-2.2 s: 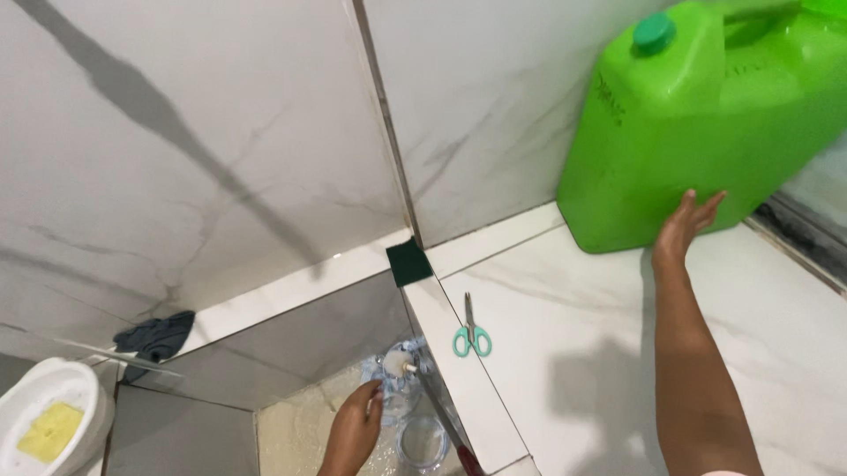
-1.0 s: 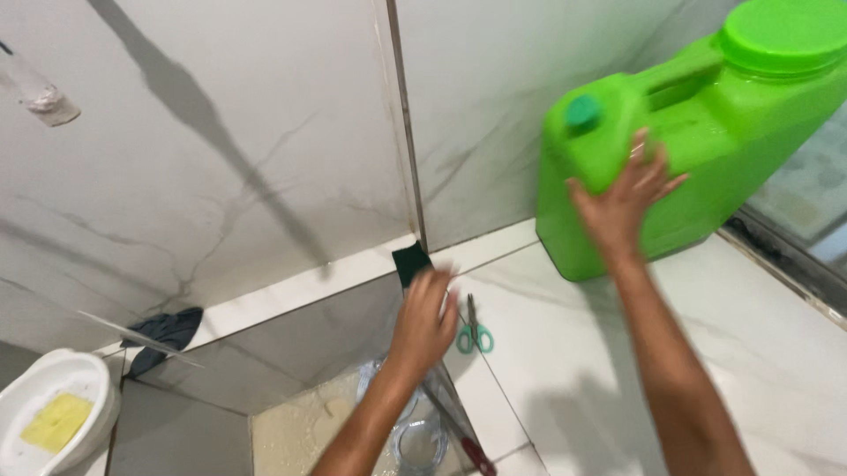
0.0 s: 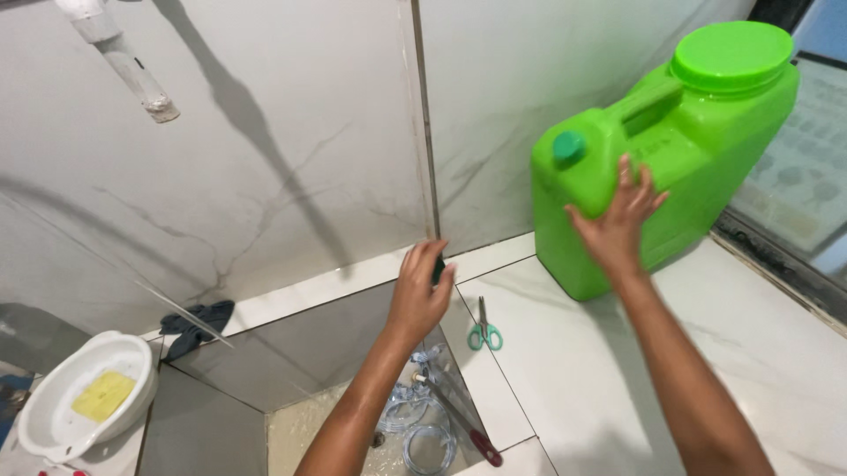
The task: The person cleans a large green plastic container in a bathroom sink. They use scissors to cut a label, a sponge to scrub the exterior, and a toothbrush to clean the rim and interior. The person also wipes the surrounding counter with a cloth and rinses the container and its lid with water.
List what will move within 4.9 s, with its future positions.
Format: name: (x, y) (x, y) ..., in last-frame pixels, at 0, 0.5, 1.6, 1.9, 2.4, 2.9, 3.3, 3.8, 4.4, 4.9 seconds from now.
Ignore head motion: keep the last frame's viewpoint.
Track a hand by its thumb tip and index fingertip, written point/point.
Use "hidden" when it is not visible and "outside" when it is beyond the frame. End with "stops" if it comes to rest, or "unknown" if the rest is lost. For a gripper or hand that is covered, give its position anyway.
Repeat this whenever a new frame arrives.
large green plastic container: (662, 172) (527, 232) (319, 412) (321, 412) (309, 428) (294, 430) (286, 420) (305, 409) stops
round green lid: (732, 54) (732, 54) (371, 366) (373, 375) (550, 373) (554, 368) stops
red and white toothbrush: hidden (73, 467) (73, 467) (73, 467) (73, 467) (52, 469) (175, 374) (362, 398) hidden hidden
left hand: (461, 260)/(452, 229) (448, 229)/(426, 210) (296, 417)/(287, 402) (297, 422)/(292, 405) (267, 442)/(261, 424) (256, 457)/(244, 447) (262, 437)/(250, 427) (272, 418)/(264, 407) stops
right hand: (560, 213)/(616, 161) (511, 237)/(554, 182) (361, 429)/(329, 397) (367, 428)/(329, 389) (504, 381)/(507, 342) outside (273, 386)/(261, 365) (377, 402)/(376, 401) (352, 408)/(354, 410) (352, 400)/(350, 396)

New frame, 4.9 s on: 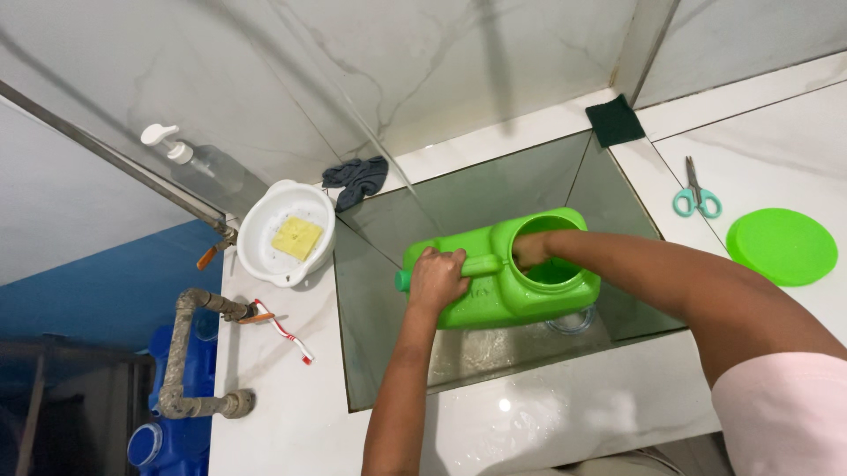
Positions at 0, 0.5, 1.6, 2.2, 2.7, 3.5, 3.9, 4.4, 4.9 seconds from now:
right hand: (518, 272)/(511, 269) (520, 281)/(514, 277) (521, 278)/(520, 278) (524, 273)/(519, 269) (522, 271)/(518, 267) (523, 276)/(525, 275) (519, 282)/(525, 282) (526, 275)/(527, 272) (520, 276)/(513, 268)

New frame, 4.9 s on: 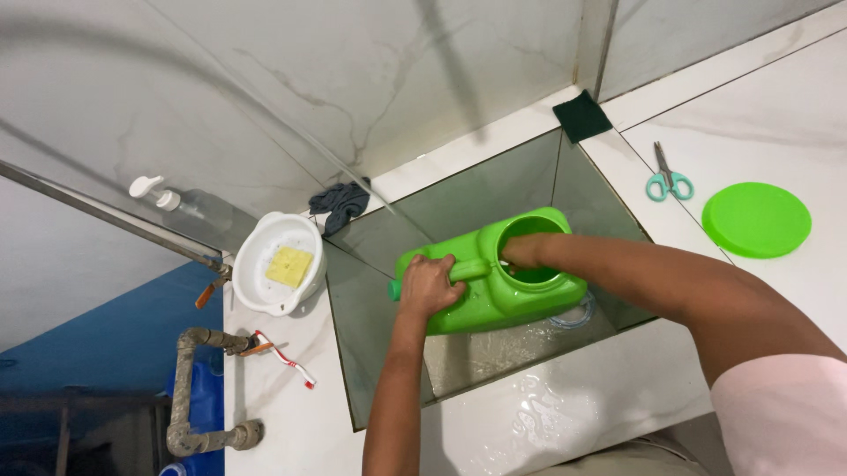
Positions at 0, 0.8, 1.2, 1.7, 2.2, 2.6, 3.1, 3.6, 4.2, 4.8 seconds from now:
large green plastic container: (490, 274) (494, 270) (493, 272) (495, 286) (491, 282) (492, 283) (500, 275) (483, 284) (454, 268) (447, 256)
red and white toothbrush: (506, 263) (507, 263) (507, 262) (507, 267) (507, 271) (503, 273) (521, 239) (501, 258) (274, 410) (275, 416)
left hand: (460, 285)/(448, 272) (465, 282)/(452, 269) (461, 280)/(449, 269) (473, 302)/(461, 298) (468, 298)/(454, 291) (475, 298)/(462, 277) (490, 285)/(472, 267) (468, 291)/(450, 275) (442, 280)/(425, 271) (412, 241)/(401, 226)
right hand: (512, 272)/(505, 266) (516, 263)/(510, 260) (517, 273)/(514, 264) (523, 286)/(518, 282) (524, 268)/(522, 269) (518, 270)/(516, 270) (540, 265)/(535, 263) (530, 250)/(530, 249) (302, 394)/(294, 382) (394, 195)/(400, 200)

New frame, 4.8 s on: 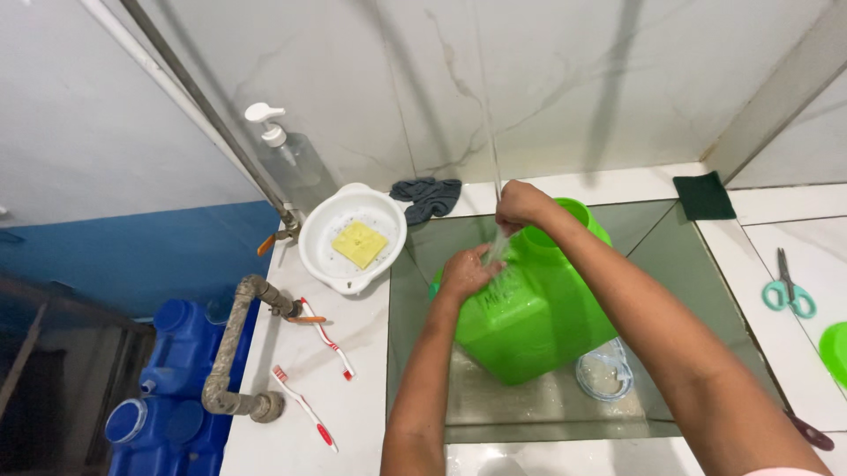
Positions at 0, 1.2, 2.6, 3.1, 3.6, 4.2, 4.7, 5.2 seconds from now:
large green plastic container: (532, 297) (633, 256) (711, 227) (672, 233) (637, 340) (598, 345) (614, 381) (597, 347)
round green lid: (835, 354) (835, 354) (835, 354) (835, 354) (835, 354) outside (483, 271) (559, 235)
left hand: (502, 269)/(490, 248) (297, 291)/(301, 292) (326, 292)/(313, 272) (409, 311)/(413, 290) (626, 328)/(623, 272) (582, 357)/(571, 336) (596, 398)/(578, 383) (582, 361)/(582, 339)
right hand: (500, 216)/(503, 223) (602, 274)/(627, 245) (608, 292)/(616, 273) (657, 305)/(661, 287) (694, 304)/(705, 275) (820, 353)/outside (471, 242)/(469, 265) (536, 226)/(549, 212)

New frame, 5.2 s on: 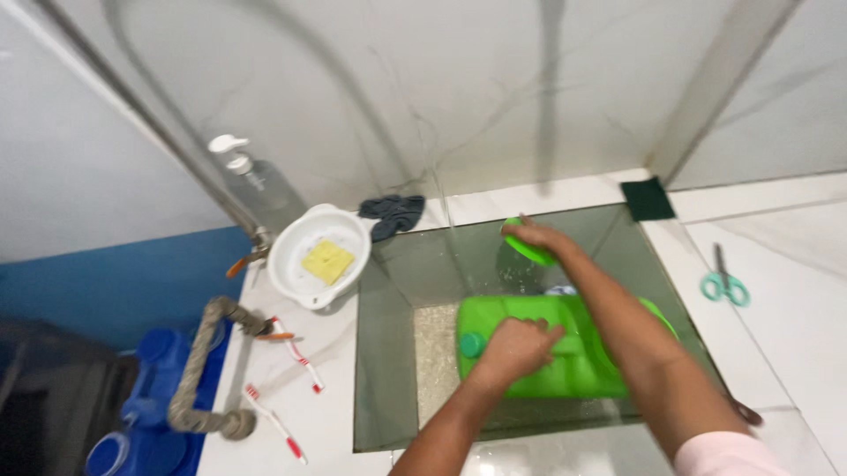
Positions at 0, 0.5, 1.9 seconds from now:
large green plastic container: (562, 346) (565, 333) (569, 329)
round green lid: (528, 242) (642, 296) (629, 270)
left hand: (549, 361)/(548, 339) (571, 333)/(565, 312) (576, 310)/(563, 284)
right hand: (504, 233)/(518, 219) (608, 314)/(614, 268) (682, 274)/(678, 259)

